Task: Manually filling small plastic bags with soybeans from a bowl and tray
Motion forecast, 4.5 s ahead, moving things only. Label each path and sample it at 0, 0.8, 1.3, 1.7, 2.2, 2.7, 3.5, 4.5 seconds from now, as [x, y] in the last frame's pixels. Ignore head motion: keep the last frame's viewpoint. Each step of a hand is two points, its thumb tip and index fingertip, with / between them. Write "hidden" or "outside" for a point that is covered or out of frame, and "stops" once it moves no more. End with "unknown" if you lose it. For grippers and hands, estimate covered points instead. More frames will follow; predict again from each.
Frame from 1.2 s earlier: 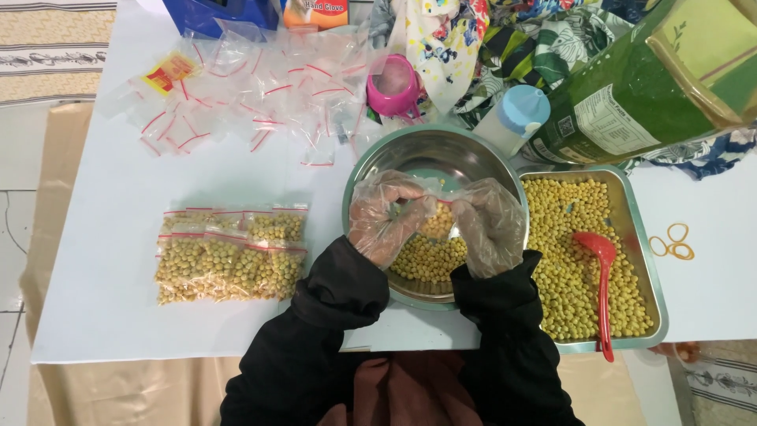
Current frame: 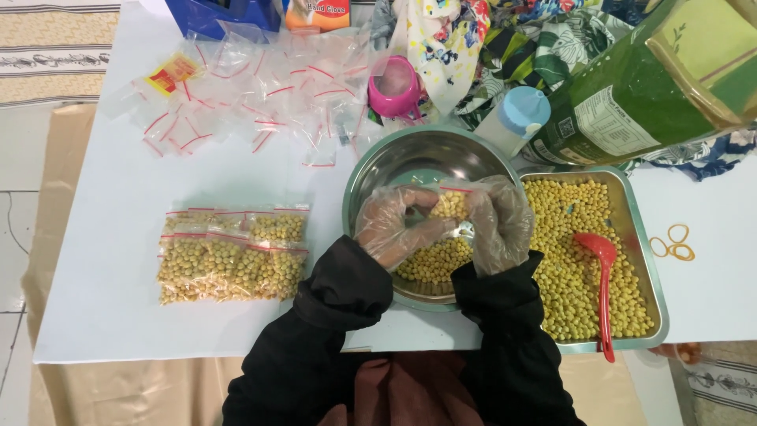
small zip bag of soybeans: [451, 205] [438, 220] [426, 223] [443, 206] [444, 202] [443, 222] [454, 196] [437, 198]
left hand: [452, 226]/[434, 201] [437, 196]/[435, 199] [437, 201]/[430, 195] [461, 217]/[439, 188] [459, 221]/[444, 194] [438, 209]/[452, 203] [452, 214]/[436, 193] [439, 201]/[424, 199]
right hand: [477, 190]/[471, 201] [441, 205]/[461, 206] [435, 209]/[447, 214] [467, 199]/[469, 206] [462, 191]/[468, 205] [454, 216]/[443, 177] [459, 195]/[462, 182] [421, 209]/[436, 198]

